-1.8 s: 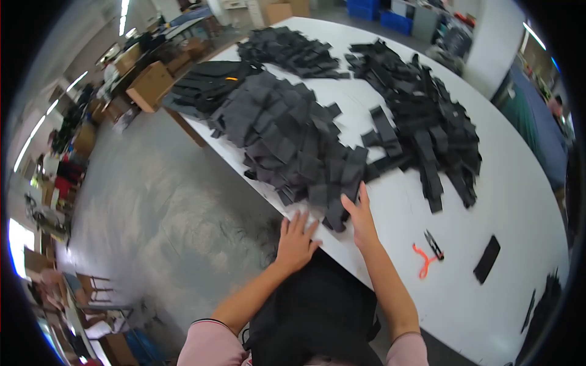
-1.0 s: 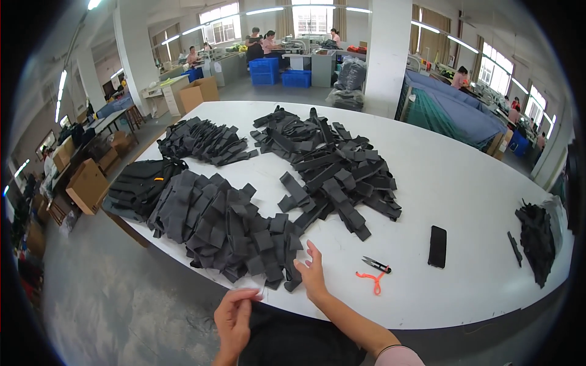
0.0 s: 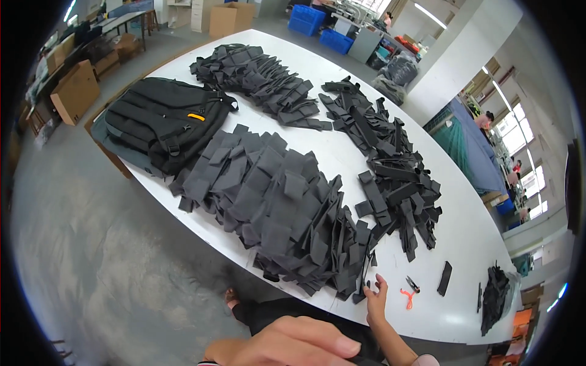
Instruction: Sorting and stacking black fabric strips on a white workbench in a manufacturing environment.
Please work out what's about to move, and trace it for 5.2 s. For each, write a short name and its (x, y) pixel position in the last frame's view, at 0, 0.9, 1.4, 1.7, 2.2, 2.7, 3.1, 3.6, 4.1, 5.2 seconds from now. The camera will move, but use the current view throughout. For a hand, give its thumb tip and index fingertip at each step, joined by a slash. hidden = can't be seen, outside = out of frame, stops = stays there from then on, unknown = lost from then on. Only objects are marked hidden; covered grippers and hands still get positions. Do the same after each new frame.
large pile of dark grey fabric strips: (275, 209) (275, 209) (275, 209) (289, 222) (268, 234) (262, 244) (260, 239) (275, 231) (311, 242) (319, 227)
dark grey fabric strip with loop: (374, 198) (374, 198) (374, 198) (374, 198) (373, 202) (390, 209) (394, 203) stops
right hand: (365, 289)/(377, 276) (275, 314)/(277, 302) (344, 296)/(356, 287) (360, 280)/(374, 278) (371, 233)/(387, 223) (406, 231)/(416, 222) (377, 279)/(387, 276) (388, 283)/(396, 277) (369, 327)/(380, 317) (356, 227)/(369, 232)

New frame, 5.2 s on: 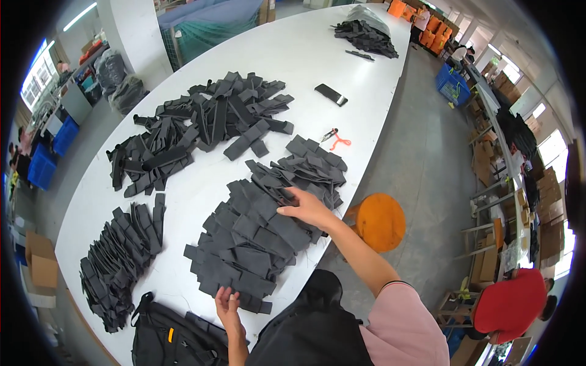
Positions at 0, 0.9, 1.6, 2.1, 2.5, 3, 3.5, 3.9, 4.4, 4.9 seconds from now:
bundle of dark grey fabric strips: hidden (299, 227) (224, 337) (224, 345) (223, 347) (221, 337) (218, 348) (215, 344) (216, 352) (216, 355)
left hand: (233, 295)/(223, 286) (226, 297)/(219, 288) (219, 334)/(222, 321) (212, 341)/(217, 327) (211, 343)/(216, 329) (226, 337)/(226, 322) (214, 347)/(221, 338) (211, 343)/(217, 334) (217, 351)/(219, 341) (218, 354)/(218, 344)
right hand: (279, 210)/(281, 190) (287, 235)/(288, 198) (247, 339)/(224, 312) (244, 284)/(235, 261) (240, 304)/(228, 284) (241, 349)/(222, 325) (249, 296)/(234, 273) (247, 313)/(241, 293) (251, 330)/(233, 308) (256, 311)/(246, 288)

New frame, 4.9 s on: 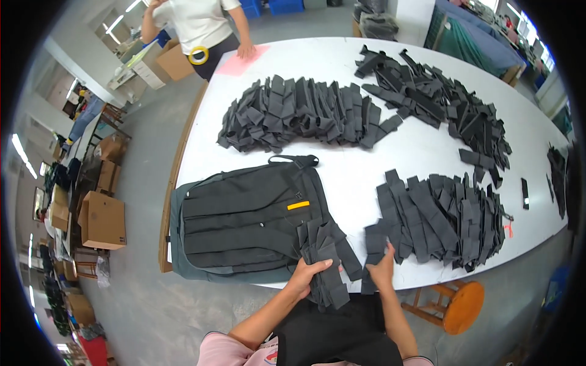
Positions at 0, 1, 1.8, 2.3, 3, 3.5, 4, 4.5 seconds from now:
bundle of dark grey fabric strips: (322, 262) (313, 257) (289, 265) (318, 269) (327, 267) (350, 264) (350, 253) (347, 253)
dark grey fabric strip: (346, 256) (346, 256) (329, 239) (370, 214) (387, 237) hidden hidden hidden
left hand: (331, 263)/(334, 257) (319, 249)/(322, 248) (293, 262)/(293, 237) (326, 273)/(322, 246) (333, 264)/(337, 259) (345, 261)/(347, 253) (360, 261)/(363, 253) (357, 261)/(360, 251)
right hand: (370, 264)/(388, 242) (383, 271)/(386, 253) (333, 267)/(341, 241) (388, 233)/(389, 228) (391, 265)/(394, 263) (358, 284)/(355, 262) (425, 233)/(438, 207) (419, 230)/(431, 208)

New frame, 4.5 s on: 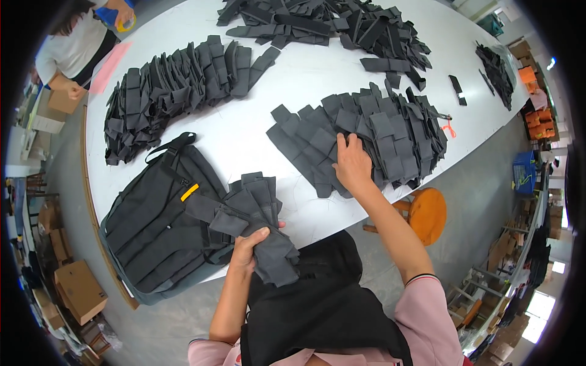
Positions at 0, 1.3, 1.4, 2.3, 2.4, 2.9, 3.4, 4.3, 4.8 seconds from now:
bundle of dark grey fabric strips: (255, 225) (252, 241) (244, 238) (232, 235) (227, 240) (209, 241) (209, 231) (127, 114) (144, 85)
left hand: (267, 231)/(270, 216) (245, 253)/(262, 235) (233, 250)/(252, 233) (227, 250)/(235, 228) (226, 252)/(231, 230) (208, 251)/(212, 229) (211, 242)/(216, 223) (139, 95)/(137, 94) (153, 82)/(126, 72)
right hand: (336, 164)/(341, 136) (277, 250)/(269, 249) (270, 245)/(266, 248) (336, 229)/(334, 221) (304, 225)/(297, 207) (298, 260)/(282, 247) (269, 227)/(277, 223) (289, 249)/(277, 244) (295, 179)/(290, 168)

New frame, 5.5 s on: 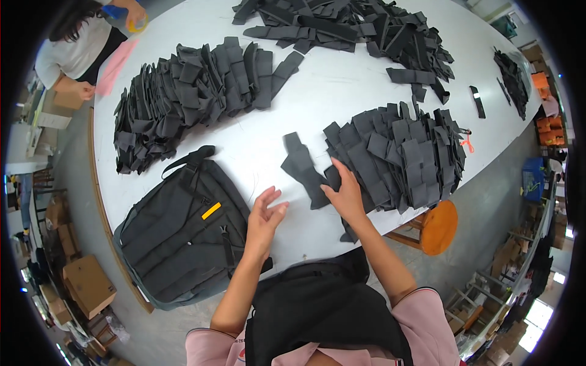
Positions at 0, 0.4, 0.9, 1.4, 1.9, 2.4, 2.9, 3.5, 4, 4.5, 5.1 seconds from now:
bundle of dark grey fabric strips: (337, 197) (302, 182) (331, 198) (285, 244) (264, 249) (265, 254) (267, 251) (295, 229) (288, 232) (293, 234) (333, 226)
left hand: (284, 208)/(272, 188) (278, 234)/(269, 215) (275, 226)/(266, 208) (291, 251)/(286, 230) (272, 250)/(273, 243) (274, 252)/(275, 246) (268, 248)/(272, 242) (310, 245)/(305, 225) (301, 240)/(302, 230) (303, 244)/(306, 233) (349, 244)/(331, 215)
right hand: (324, 187)/(338, 158) (293, 168)/(304, 137) (323, 188)/(326, 166) (309, 194)/(325, 165) (349, 175)/(358, 152) (341, 180)/(356, 149) (328, 203)/(331, 185) (313, 221)/(322, 189) (426, 178)/(441, 167) (431, 225)/(422, 201) (345, 225)/(332, 215)

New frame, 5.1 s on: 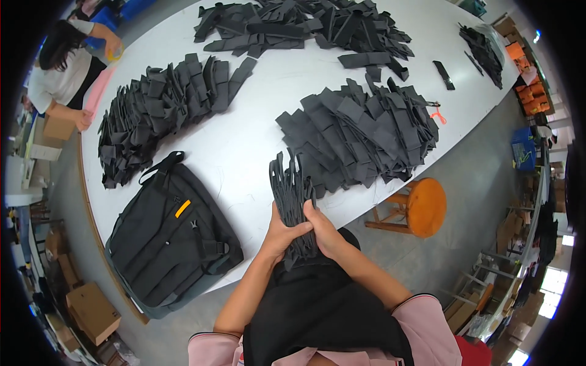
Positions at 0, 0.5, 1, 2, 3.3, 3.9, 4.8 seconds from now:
bundle of dark grey fabric strips: (294, 206) (292, 211) (257, 202) (268, 198) (243, 223) (226, 226) (222, 218)
small bunch of dark grey fabric strips: hidden hidden hidden hidden (292, 173) (287, 159) (282, 187)
left hand: (310, 220)/(292, 197) (308, 219)/(287, 200) (271, 208)/(265, 199) (272, 213)/(273, 198) (241, 232)/(243, 222) (226, 234)/(224, 223) (222, 221)/(223, 212)
right hand: (303, 201)/(294, 197) (319, 180)/(315, 184) (376, 133)/(379, 125) (407, 154)/(394, 151) (313, 204)/(301, 182) (311, 175)/(306, 156) (294, 195)/(293, 195)

